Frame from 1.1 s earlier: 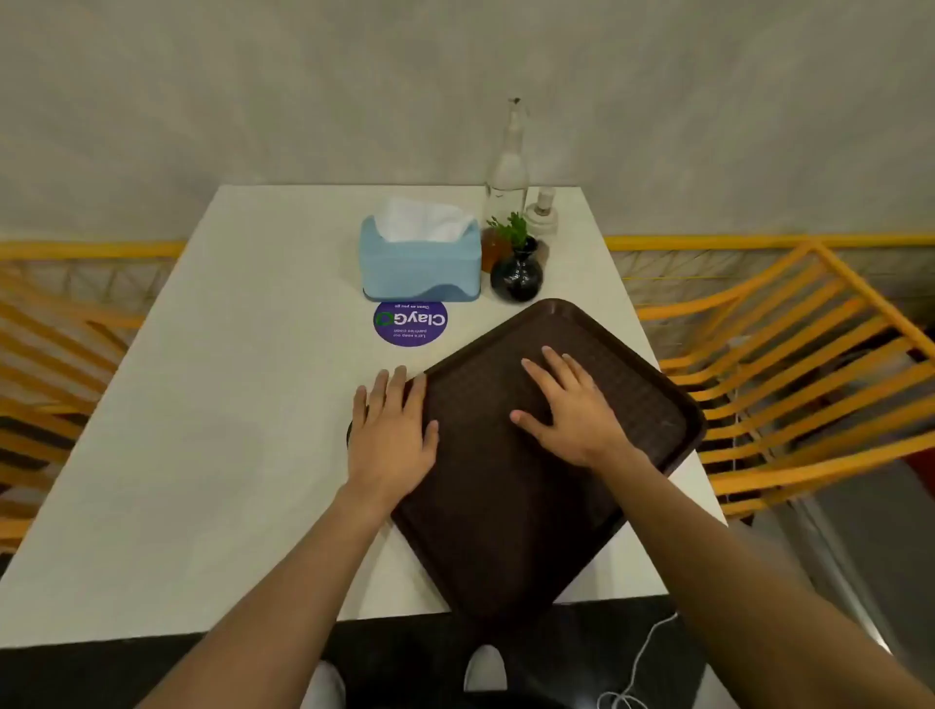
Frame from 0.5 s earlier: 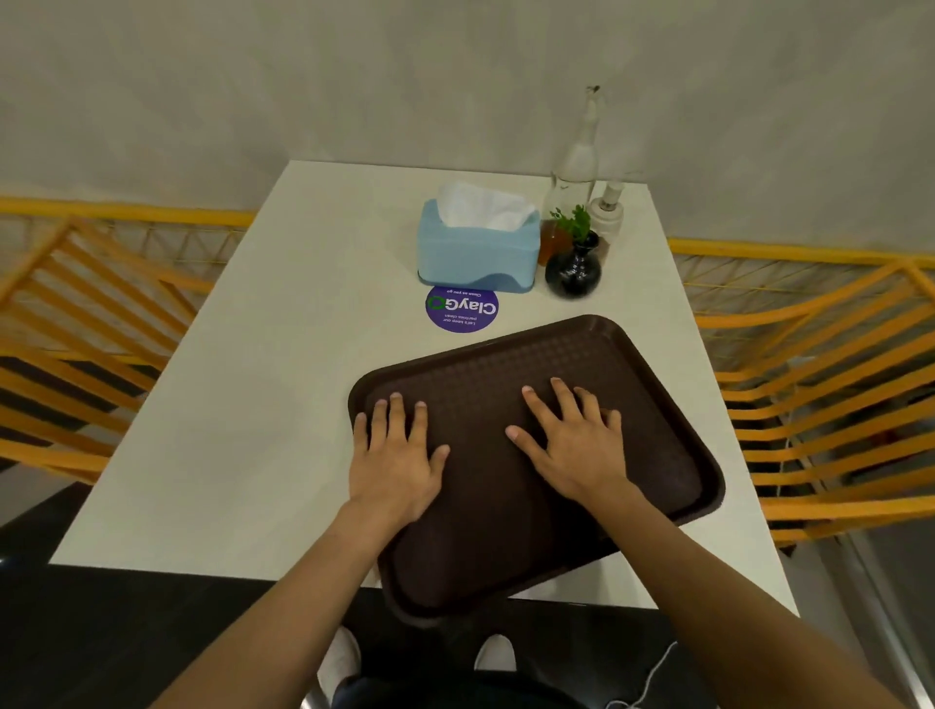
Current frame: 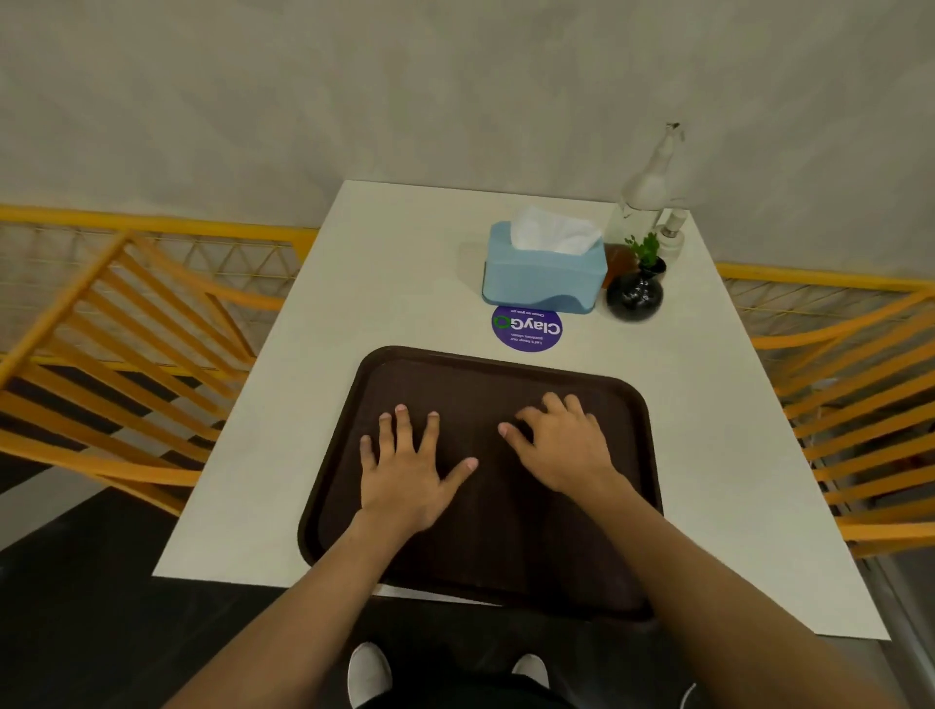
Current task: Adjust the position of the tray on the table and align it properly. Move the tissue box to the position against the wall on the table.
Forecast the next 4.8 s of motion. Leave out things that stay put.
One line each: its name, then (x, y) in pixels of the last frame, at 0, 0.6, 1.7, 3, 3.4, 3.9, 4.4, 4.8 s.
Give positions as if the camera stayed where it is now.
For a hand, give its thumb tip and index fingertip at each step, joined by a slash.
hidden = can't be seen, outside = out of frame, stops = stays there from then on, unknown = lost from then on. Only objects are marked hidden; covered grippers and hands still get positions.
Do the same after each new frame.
dark brown serving tray: (486, 465) (437, 456) (378, 425) (374, 354) (375, 356) (372, 363) (370, 355) (370, 355)
left hand: (471, 457)/(432, 410) (370, 449)/(360, 407) (265, 428)/(266, 393) (274, 341)/(275, 317) (276, 345)/(276, 321) (274, 353)/(273, 328) (290, 326)/(288, 303) (454, 291)/(426, 249)
right hand: (503, 427)/(520, 412) (508, 374)/(519, 371) (459, 420)/(472, 388) (466, 349)/(482, 331) (466, 353)/(483, 333) (463, 355)/(481, 335) (478, 340)/(502, 331) (558, 284)/(592, 260)

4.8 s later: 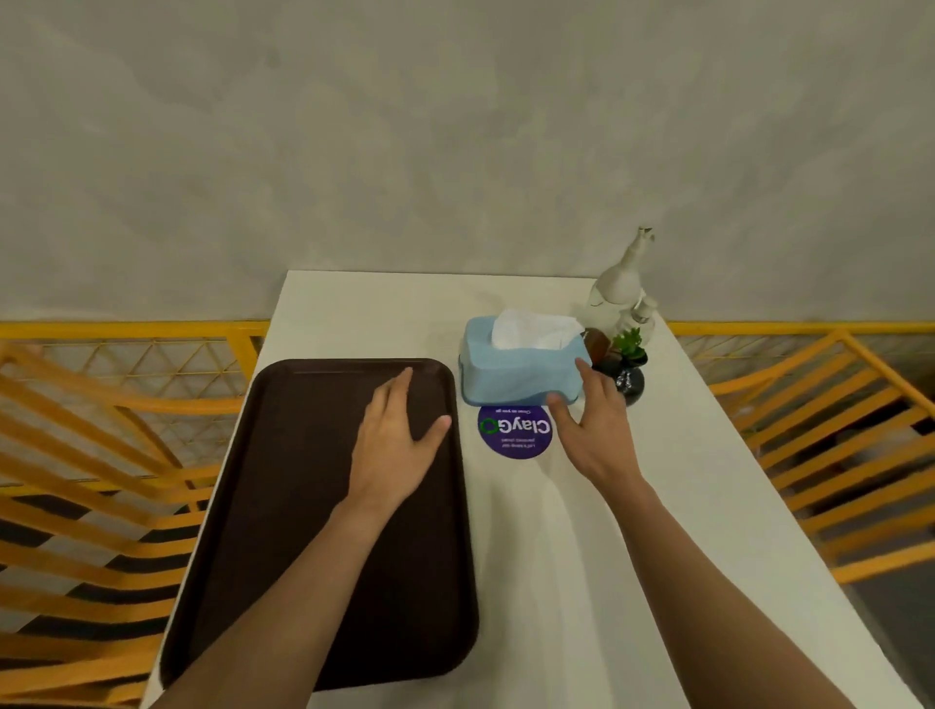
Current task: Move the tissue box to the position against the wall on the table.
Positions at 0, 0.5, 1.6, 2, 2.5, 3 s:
light blue tissue box: (524, 360) (527, 355) (486, 316) (422, 310) (341, 312) (329, 290)
left hand: (446, 417)/(406, 369) (517, 380)/(470, 339) (457, 324)/(431, 297) (393, 319)/(371, 296) (311, 322)/(287, 301) (298, 296)/(271, 277)
right hand: (553, 394)/(581, 363) (551, 382)/(591, 347) (526, 330)/(541, 316) (459, 318)/(478, 307) (374, 318)/(392, 304) (354, 292)/(375, 277)

